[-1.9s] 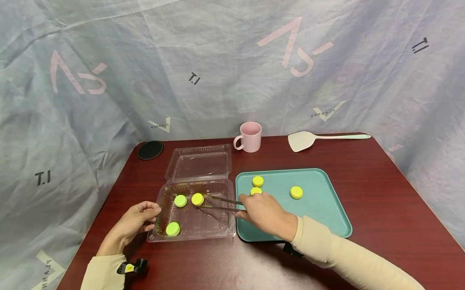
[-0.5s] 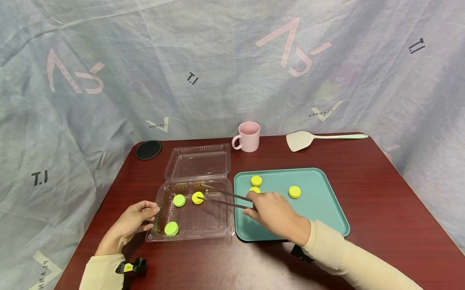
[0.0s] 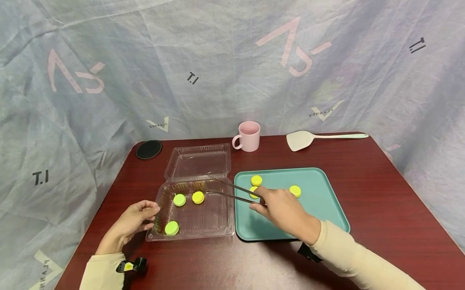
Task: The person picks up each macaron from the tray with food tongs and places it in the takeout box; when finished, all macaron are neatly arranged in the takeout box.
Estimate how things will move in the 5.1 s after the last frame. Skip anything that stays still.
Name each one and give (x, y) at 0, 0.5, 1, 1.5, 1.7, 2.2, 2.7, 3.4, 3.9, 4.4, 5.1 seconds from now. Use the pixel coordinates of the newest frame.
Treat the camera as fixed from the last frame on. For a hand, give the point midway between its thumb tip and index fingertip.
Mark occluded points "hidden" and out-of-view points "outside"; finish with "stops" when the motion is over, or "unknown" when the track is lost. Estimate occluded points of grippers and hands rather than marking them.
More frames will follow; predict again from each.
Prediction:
metal food tongs: (240, 193) (252, 188) (266, 188) (278, 189) (282, 190) (284, 195) (285, 195) (285, 190) (276, 189) (265, 195) (249, 208)
yellow macaron: (256, 180) (256, 180) (256, 180) (256, 180) (256, 180) (256, 180) (258, 179) (255, 173) (245, 172) (231, 179) (211, 197)
right hand: (256, 205) (266, 198) (281, 198) (294, 201) (297, 202) (299, 205) (301, 204) (299, 201) (292, 202) (281, 206) (263, 217)

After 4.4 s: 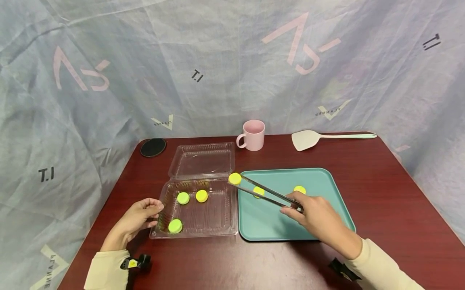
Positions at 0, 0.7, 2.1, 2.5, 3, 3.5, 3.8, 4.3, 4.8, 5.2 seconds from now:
metal food tongs: (270, 196) (253, 208) (233, 221) (231, 221) (232, 220) (239, 218) (246, 211) (262, 204) (269, 201) (276, 200)
yellow macaron: (235, 179) (214, 196) (199, 219) stops
right hand: (286, 207) (267, 218) (250, 228) (246, 226) (249, 226) (257, 225) (263, 220) (277, 216) (286, 213) (293, 211)

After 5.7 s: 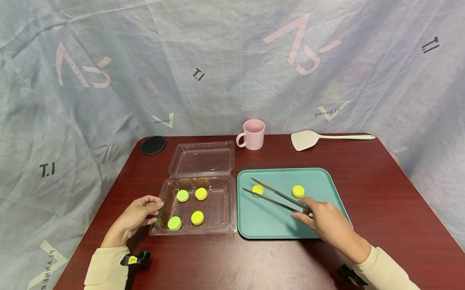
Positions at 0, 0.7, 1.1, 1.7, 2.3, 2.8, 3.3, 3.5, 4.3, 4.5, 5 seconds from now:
metal food tongs: (282, 201) (286, 203) (285, 203) (283, 201) (272, 192) (256, 196) (246, 198) (244, 197) (240, 196) stops
yellow macaron: (258, 190) (258, 190) (258, 190) (254, 187) (241, 179) (223, 184) (216, 191) stops
right hand: (298, 211) (302, 214) (302, 213) (300, 210) (289, 205) (271, 205) (259, 206) (254, 205) (250, 204) stops

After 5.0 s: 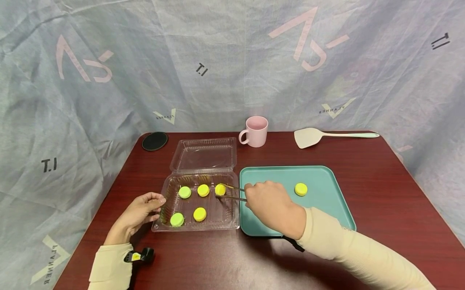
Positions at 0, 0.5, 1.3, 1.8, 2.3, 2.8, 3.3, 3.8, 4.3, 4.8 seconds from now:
metal food tongs: (243, 194) (241, 195) (249, 196) (262, 199) (283, 196) (308, 194) (328, 197) (331, 205) (332, 206) (327, 203)
right hand: (253, 203) (251, 203) (260, 205) (278, 209) (301, 209) (325, 207) (346, 212) (352, 219) (352, 223) (348, 219)

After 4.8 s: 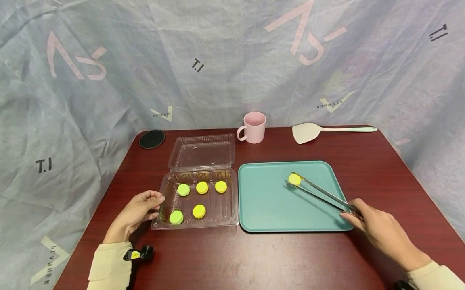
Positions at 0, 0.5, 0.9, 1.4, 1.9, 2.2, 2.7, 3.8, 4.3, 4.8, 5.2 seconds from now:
metal food tongs: (326, 198) (310, 189) (290, 184) (271, 189) (256, 199) (252, 197) (248, 199) (279, 183) (290, 184) (311, 179) (325, 178)
yellow macaron: (294, 179) (278, 171) (258, 169) (236, 180) (220, 197) (218, 199) (222, 207) stops
right hand: (347, 213) (332, 204) (313, 197) (293, 201) (279, 205) (271, 203) (264, 204) (298, 192) (306, 194) (326, 195) (340, 194)

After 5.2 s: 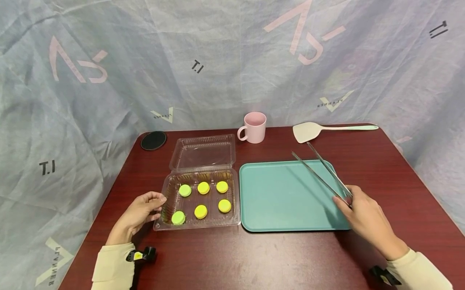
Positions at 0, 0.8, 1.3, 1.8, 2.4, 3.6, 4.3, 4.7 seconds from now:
metal food tongs: (325, 176) (357, 183) (360, 188) (360, 190) (361, 191) (357, 192) stops
left hand: (167, 198) (167, 198) (167, 198) (167, 198) (168, 198) (167, 166) (174, 158) (171, 152)
right hand: (341, 193) (372, 197) (374, 204) (370, 209) (370, 210) (255, 159) (234, 152) (231, 144)

